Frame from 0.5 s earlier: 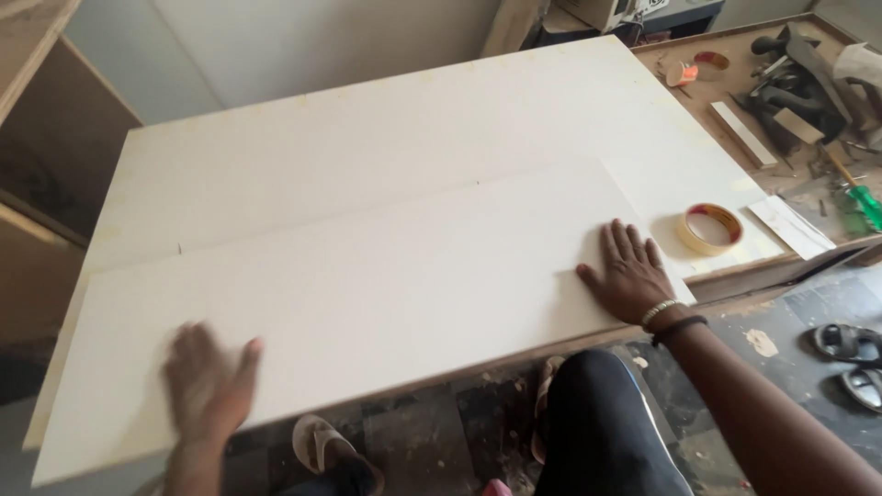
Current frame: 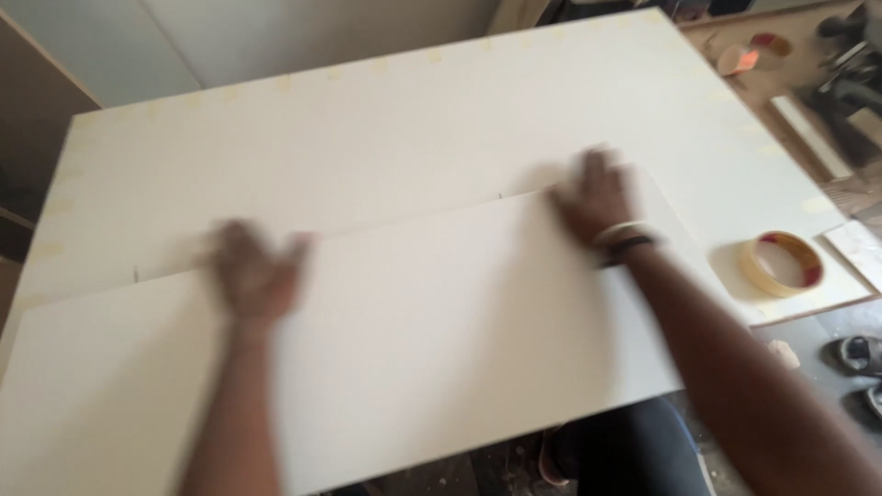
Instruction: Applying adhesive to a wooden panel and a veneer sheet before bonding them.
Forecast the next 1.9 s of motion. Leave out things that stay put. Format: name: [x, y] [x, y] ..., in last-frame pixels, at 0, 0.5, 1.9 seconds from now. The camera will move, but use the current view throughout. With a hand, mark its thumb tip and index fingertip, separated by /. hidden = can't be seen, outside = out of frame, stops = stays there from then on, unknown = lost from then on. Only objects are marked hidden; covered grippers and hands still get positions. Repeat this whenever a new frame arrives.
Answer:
long white laminated panel: [379, 342] [379, 342] [349, 379]
left hand: [304, 243]/[238, 225] [450, 301]/[411, 258] outside
right hand: [551, 194]/[584, 155] [475, 335]/[486, 282] [642, 251]/[684, 248]

